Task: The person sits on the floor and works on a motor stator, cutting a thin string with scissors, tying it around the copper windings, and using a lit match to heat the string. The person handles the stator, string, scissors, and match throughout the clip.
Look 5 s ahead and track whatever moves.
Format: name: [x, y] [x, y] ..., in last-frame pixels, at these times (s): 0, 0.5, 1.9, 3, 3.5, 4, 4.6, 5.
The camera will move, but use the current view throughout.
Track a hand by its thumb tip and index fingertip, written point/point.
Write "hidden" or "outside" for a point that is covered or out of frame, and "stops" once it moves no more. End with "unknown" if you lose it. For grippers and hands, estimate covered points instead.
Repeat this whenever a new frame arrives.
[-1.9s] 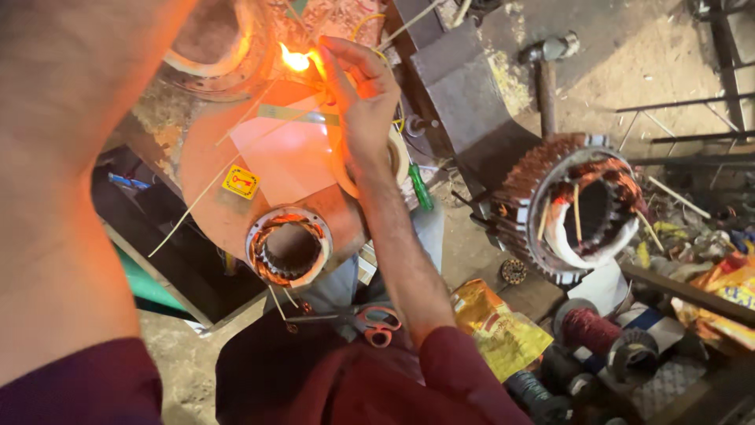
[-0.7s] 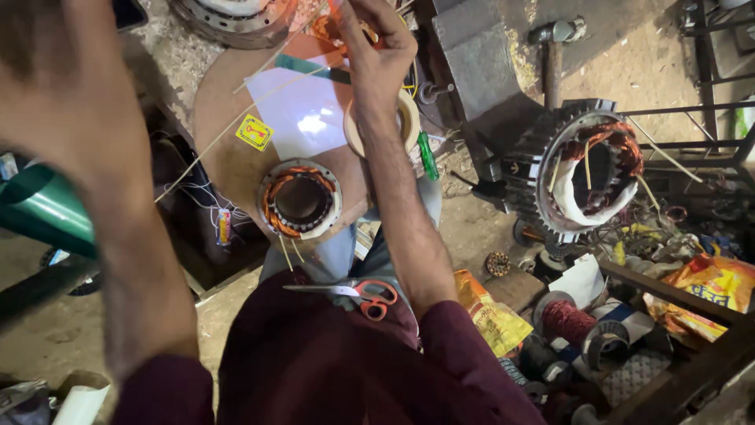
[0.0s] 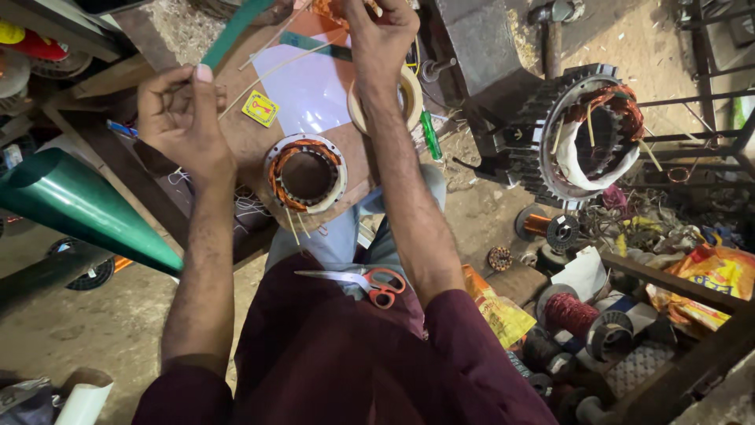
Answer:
green plastic strip: [226, 40] [226, 44] [235, 51] [211, 53] [211, 52] [209, 52] [210, 58] [208, 59]
left hand: [199, 75]/[185, 72] [203, 74]/[187, 71] [200, 85]/[179, 86] [189, 78]/[173, 79] [191, 76]/[175, 75] stops
right hand: outside outside/[349, 11] outside outside/[347, 27] [330, 1]/[332, 16] [334, 6]/[345, 8] [341, 8]/outside [326, 8]/[335, 32]

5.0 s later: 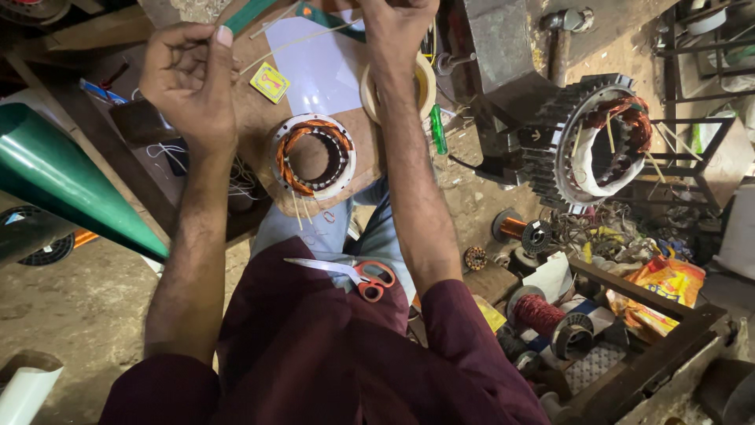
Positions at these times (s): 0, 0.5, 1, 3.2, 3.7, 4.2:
green plastic strip: [241, 18] [237, 19] [237, 21] hidden [206, 51] [216, 41]
left hand: [221, 35]/[205, 27] [218, 33]/[202, 29] [219, 37]/[203, 33] [219, 58]/[213, 44] [213, 57]/[149, 10] [199, 41]/[110, 11]
right hand: outside/[372, 8] outside/[373, 4] outside/[378, 3] outside outside unknown

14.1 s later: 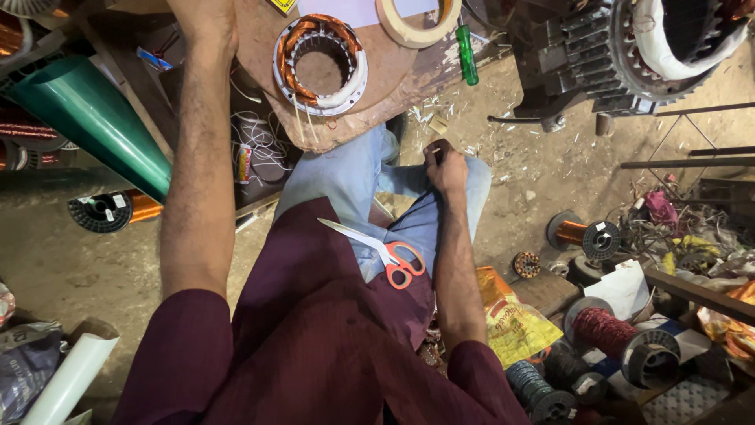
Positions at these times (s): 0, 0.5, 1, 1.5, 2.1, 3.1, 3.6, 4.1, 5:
green plastic strip: hidden hidden hidden [249, 172] [266, 173] [268, 169] [266, 168] [264, 170] [287, 173]

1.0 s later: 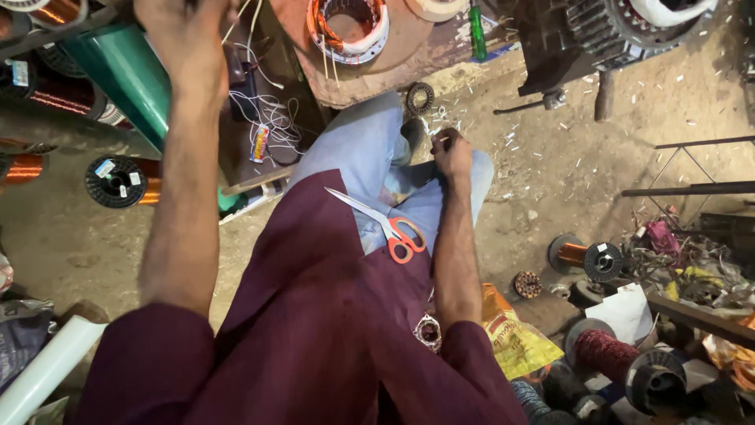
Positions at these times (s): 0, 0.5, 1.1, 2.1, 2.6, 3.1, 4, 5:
green plastic strip: hidden [267, 119] [283, 118] [285, 114] [283, 114] [282, 114] [302, 123] [308, 118]
left hand: outside [253, 126]/[242, 118] [274, 121]/[265, 112] [273, 118]/[262, 109] [271, 116]/[261, 109] [267, 116]/[257, 109] [291, 126]/[284, 116] [298, 122]/[288, 112]

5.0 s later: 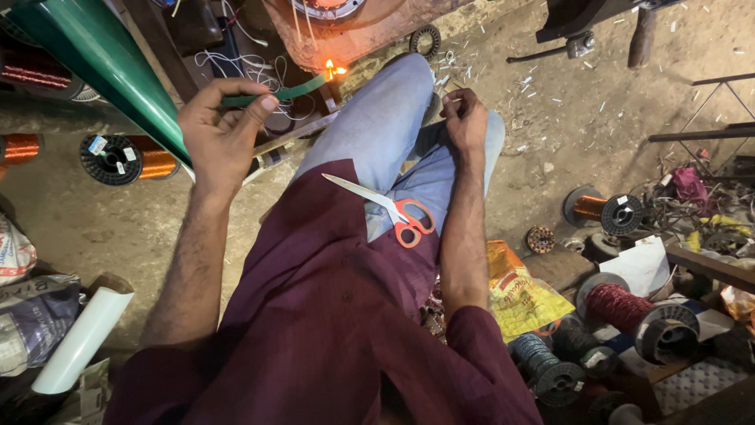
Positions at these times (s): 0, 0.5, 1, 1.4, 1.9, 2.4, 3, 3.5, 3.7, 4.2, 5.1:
green plastic strip: [283, 94] [286, 92] [280, 90] [296, 98] [310, 76] [318, 67] stops
left hand: [271, 100]/[260, 89] [274, 97]/[263, 87] [270, 95]/[258, 84] [287, 103]/[279, 92] [299, 96]/[286, 89] [305, 87]/[294, 83] stops

